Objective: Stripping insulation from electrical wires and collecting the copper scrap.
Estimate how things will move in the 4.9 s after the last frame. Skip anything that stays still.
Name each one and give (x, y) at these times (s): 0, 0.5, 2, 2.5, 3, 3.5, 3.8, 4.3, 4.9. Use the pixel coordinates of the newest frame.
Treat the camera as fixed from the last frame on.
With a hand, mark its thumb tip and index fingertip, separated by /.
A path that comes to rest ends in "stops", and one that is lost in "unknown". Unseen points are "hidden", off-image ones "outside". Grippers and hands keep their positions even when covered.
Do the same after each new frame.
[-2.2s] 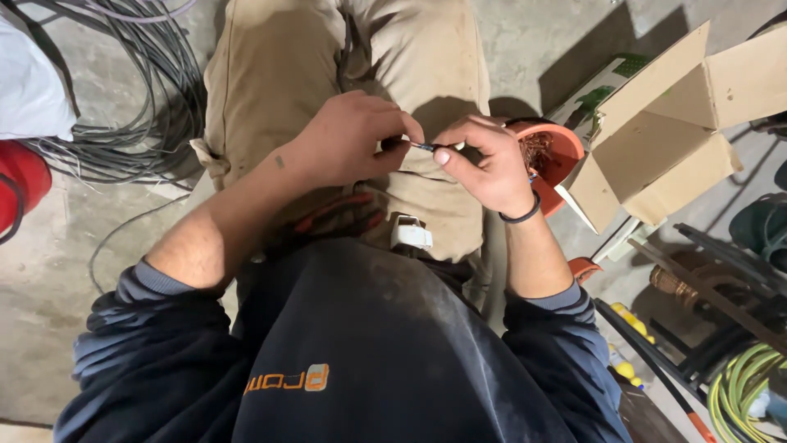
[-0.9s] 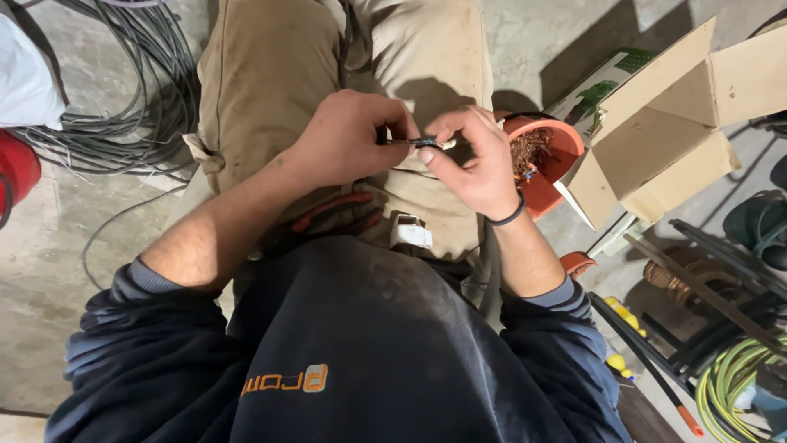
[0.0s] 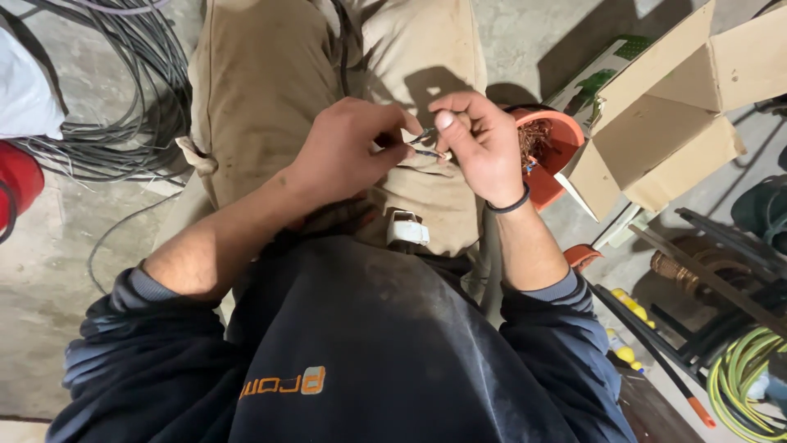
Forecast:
black electrical cable: (418, 145) (412, 143) (405, 153) (419, 165) (406, 164) (405, 167) (408, 162) (409, 206) (431, 189)
white plug with short cord stub: hidden hidden (484, 118) (481, 118) (481, 120) (484, 126) (485, 129) (488, 134) (491, 133)
left hand: (408, 151)/(409, 132) (399, 143)/(400, 109) (405, 130)/(405, 134) (406, 168)/(414, 161) (401, 160)/(405, 151) (400, 176)/(404, 161) (395, 194)/(405, 188) (407, 220)/(417, 216) (413, 197)/(419, 179)
right hand: (438, 121)/(433, 113) (440, 145)/(444, 125) (409, 164)/(420, 140) (419, 169)/(441, 157) (414, 176)/(419, 168) (415, 170)/(428, 152) (409, 178)/(416, 152) (427, 206)/(422, 196) (422, 217)/(435, 182)

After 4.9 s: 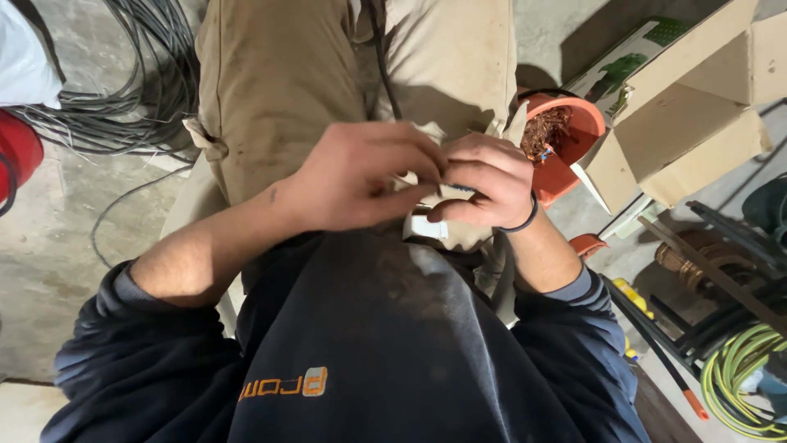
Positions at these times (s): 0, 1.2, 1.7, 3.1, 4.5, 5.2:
black electrical cable: (445, 183) (426, 112) (435, 139) (450, 103) (411, 129) (407, 108)
left hand: (426, 193)/(434, 175) (396, 96)/(406, 90) (422, 146)/(422, 126) (311, 145)/(317, 157) (408, 139)/(404, 130) (387, 186)/(383, 190)
right hand: (434, 211)/(449, 175) (490, 138)/(478, 117) (432, 145)/(436, 120) (477, 114)/(487, 114) (425, 151)/(437, 142) (443, 124)/(448, 118)

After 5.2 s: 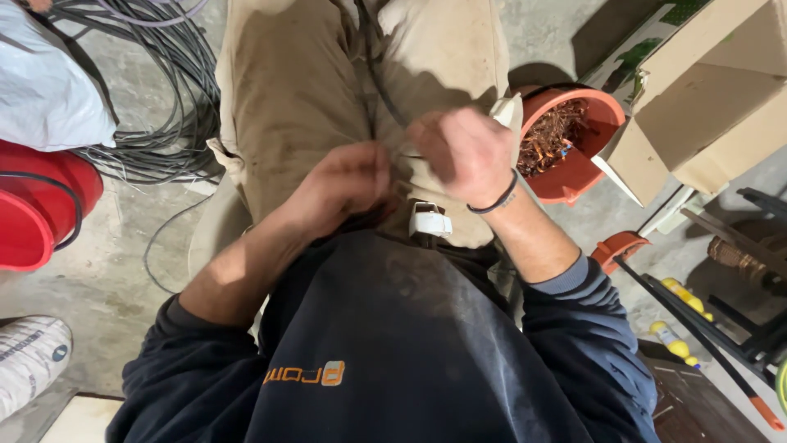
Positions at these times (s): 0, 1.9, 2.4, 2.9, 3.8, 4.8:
black electrical cable: (396, 113) (374, 23) (378, 0) outside (469, 106) (469, 121)
white plug with short cord stub: (507, 113) (525, 27) (522, 4) hidden hidden (469, 94)
right hand: (432, 124)/(435, 118) (433, 112)/(430, 80) (458, 84)/(443, 52) outside (479, 122)/(477, 83) (458, 138)/(493, 131)

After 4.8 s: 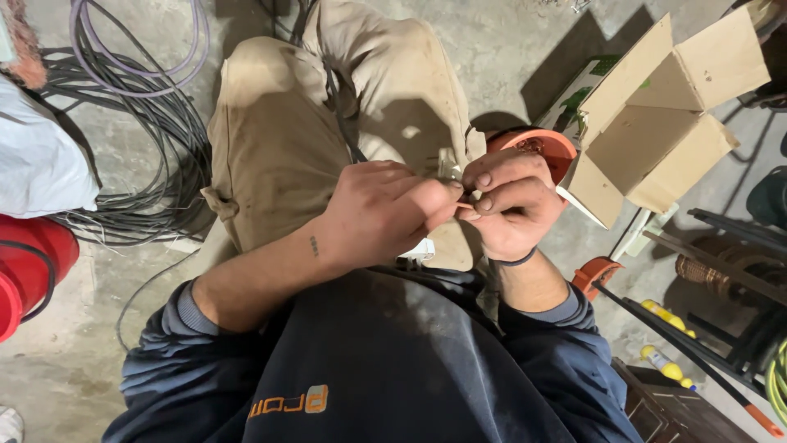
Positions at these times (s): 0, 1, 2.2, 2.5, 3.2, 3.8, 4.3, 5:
black electrical cable: (461, 197) (434, 172) (450, 186) (468, 178) (444, 185) (434, 192) (323, 206) (323, 250)
white plug with short cord stub: (459, 175) (461, 203) (459, 211) (467, 200) (478, 197) (487, 195) (504, 218) (528, 252)
left hand: (452, 207)/(444, 199) (410, 139)/(412, 155) (417, 154)/(429, 179) (437, 166)/(445, 167) (417, 183)/(417, 183) (407, 199)/(410, 185) (402, 275)/(387, 261) (408, 321)/(379, 313)
right hand: (453, 211)/(482, 203) (494, 182)/(485, 171) (541, 176)/(513, 175) (514, 194)/(513, 140) (470, 186)/(491, 180) (457, 192)/(496, 160) (436, 257)/(450, 244) (452, 305)/(460, 291)

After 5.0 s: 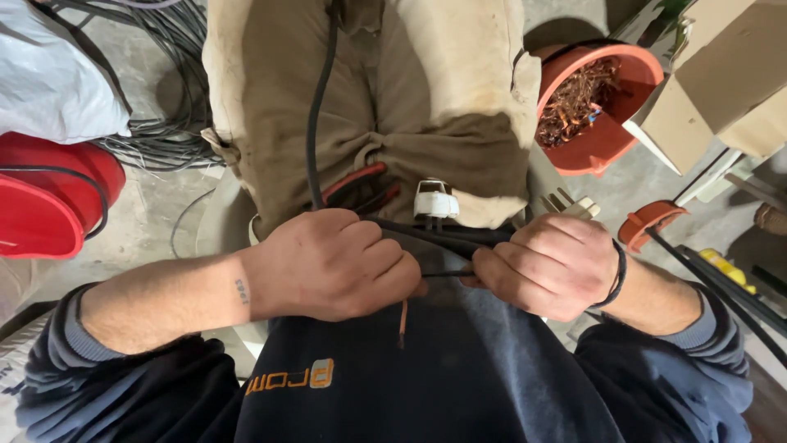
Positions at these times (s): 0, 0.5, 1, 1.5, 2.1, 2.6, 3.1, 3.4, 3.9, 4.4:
black electrical cable: (316, 197) (311, 201) (241, 131) (330, 154) (386, 183) (369, 212) (367, 224) (352, 196) (374, 206) (362, 177)
white plug with short cord stub: (575, 209) (570, 210) (527, 184) (491, 162) (459, 173) (434, 190) (433, 199) (431, 179) (420, 198) (430, 246)
left hand: (415, 284)/(380, 274) (411, 283)/(375, 277) (278, 225)/(275, 208) (347, 175)/(366, 123) (415, 196)/(422, 159) (389, 196)/(404, 182) (372, 213)/(401, 185) (386, 180)/(393, 170) (408, 226)/(397, 207) (415, 259)/(397, 250)
right hand: (471, 267)/(481, 252) (477, 261)/(477, 254) (565, 211)/(591, 191) (459, 175)/(490, 111) (450, 186)/(472, 97) (426, 205)/(441, 113) (426, 212)/(426, 149) (423, 196)/(427, 169) (415, 208)/(418, 186) (431, 261)/(434, 232)

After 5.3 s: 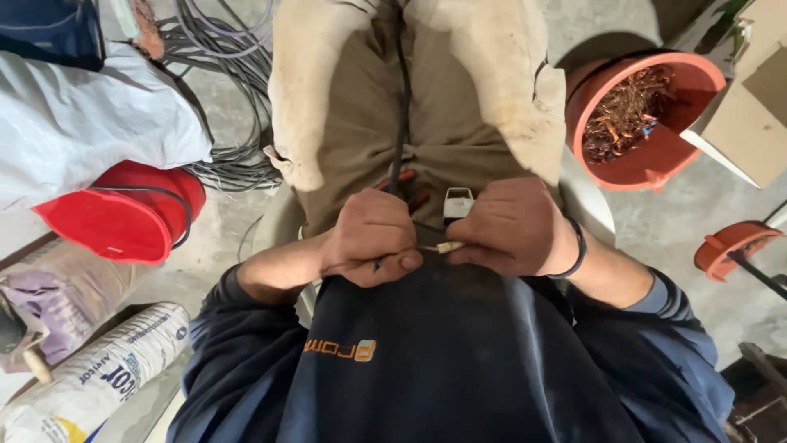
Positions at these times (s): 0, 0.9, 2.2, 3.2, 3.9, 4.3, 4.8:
black electrical cable: (393, 182) (327, 141) (292, 142) (374, 218) (299, 131) (346, 116) (441, 111)
white plug with short cord stub: (450, 247) (498, 174) (509, 167) (461, 195) (484, 219) (460, 228) (443, 225)
left hand: (419, 253)/(403, 252) (366, 192)/(365, 180) (317, 134)/(329, 113) (385, 204)/(401, 189) (326, 113)/(327, 127) (385, 121)/(352, 124) (419, 92)/(417, 83)
right hand: (452, 264)/(457, 238) (506, 188)/(483, 153) (588, 115)/(529, 172) (496, 138)/(468, 200) (459, 206)/(464, 154) (442, 194)/(449, 148) (447, 117)/(459, 103)

